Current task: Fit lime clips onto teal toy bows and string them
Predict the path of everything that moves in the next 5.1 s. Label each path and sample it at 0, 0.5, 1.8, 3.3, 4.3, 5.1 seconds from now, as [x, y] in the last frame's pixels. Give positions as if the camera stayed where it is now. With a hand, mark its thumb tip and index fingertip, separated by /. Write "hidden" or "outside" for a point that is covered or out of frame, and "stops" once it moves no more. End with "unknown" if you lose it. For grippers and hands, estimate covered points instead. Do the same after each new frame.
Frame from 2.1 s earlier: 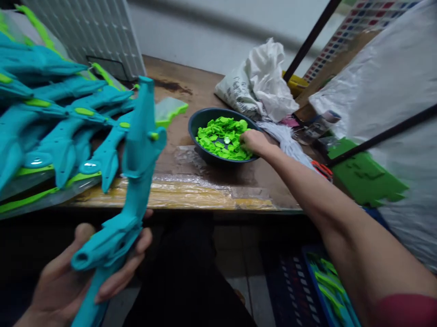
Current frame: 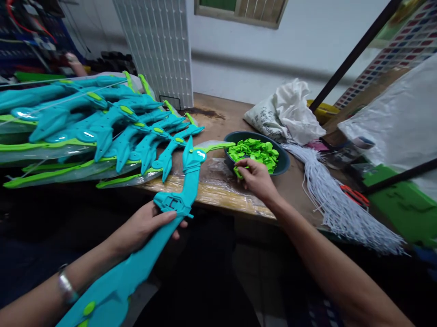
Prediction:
teal toy bow with lime tips: [171, 211] [179, 215] [180, 230] [188, 233] [179, 233] [180, 244]
lime plastic clip: [239, 170] [187, 209] [188, 222] [199, 230] [187, 238] [178, 256]
left hand: [181, 211]/[181, 214] [192, 213]/[190, 214] [194, 228]/[197, 232] [202, 235]/[202, 230] [190, 236]/[197, 221] [180, 256]/[187, 230]
right hand: [237, 166]/[233, 167] [186, 230]/[175, 219] [203, 251]/[188, 245] [205, 240]/[198, 228] [204, 246]/[225, 216] [176, 272]/[193, 234]

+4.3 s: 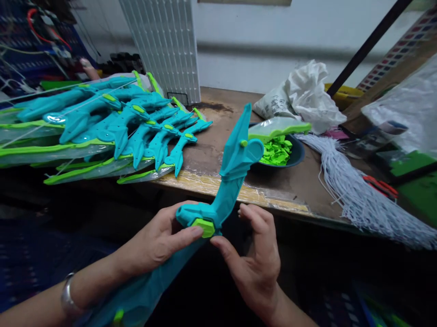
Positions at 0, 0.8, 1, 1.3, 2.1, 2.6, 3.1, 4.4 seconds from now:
teal toy bow with lime tips: [196, 223] [198, 232] [198, 230] [198, 228] [200, 220] [205, 222] [203, 224] [206, 236]
lime plastic clip: [203, 227] [197, 243] [196, 240] [198, 236] [212, 221] [220, 222] [213, 224] [204, 243]
left hand: [207, 225]/[212, 212] [199, 242]/[203, 220] [197, 239]/[204, 218] [200, 235]/[205, 216] [209, 230]/[212, 214] [212, 230]/[217, 213] [211, 235]/[216, 212] [208, 245]/[209, 226]
right hand: [220, 235]/[240, 207] [197, 256]/[209, 223] [197, 251]/[208, 220] [198, 245]/[210, 218] [216, 228]/[211, 219] [219, 228]/[221, 222] [217, 230]/[217, 224] [207, 250]/[214, 227]

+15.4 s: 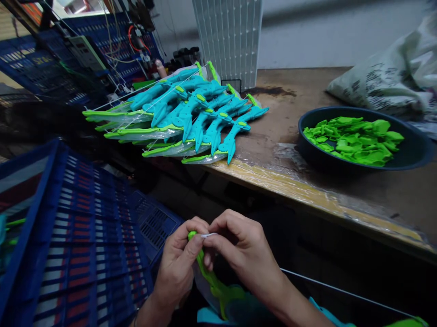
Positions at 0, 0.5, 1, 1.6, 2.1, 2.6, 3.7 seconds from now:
teal toy bow with lime tips: [266, 313] [266, 313] [267, 312] [264, 308] [264, 311] [269, 313] outside
white string: [307, 278] [303, 271] [304, 270] [306, 275] [300, 270] [302, 270] [361, 308]
left hand: [203, 233]/[210, 239] [205, 228]/[208, 239] [208, 226]/[210, 237] [205, 231]/[209, 241] [207, 224]/[209, 241] [208, 224]/[209, 238] [213, 228]/[211, 247]
right hand: [206, 235]/[210, 242] [208, 234]/[214, 243] [216, 226]/[212, 235] [214, 234]/[204, 236] [219, 230]/[214, 236] [210, 237]/[208, 232] [252, 243]/[253, 255]

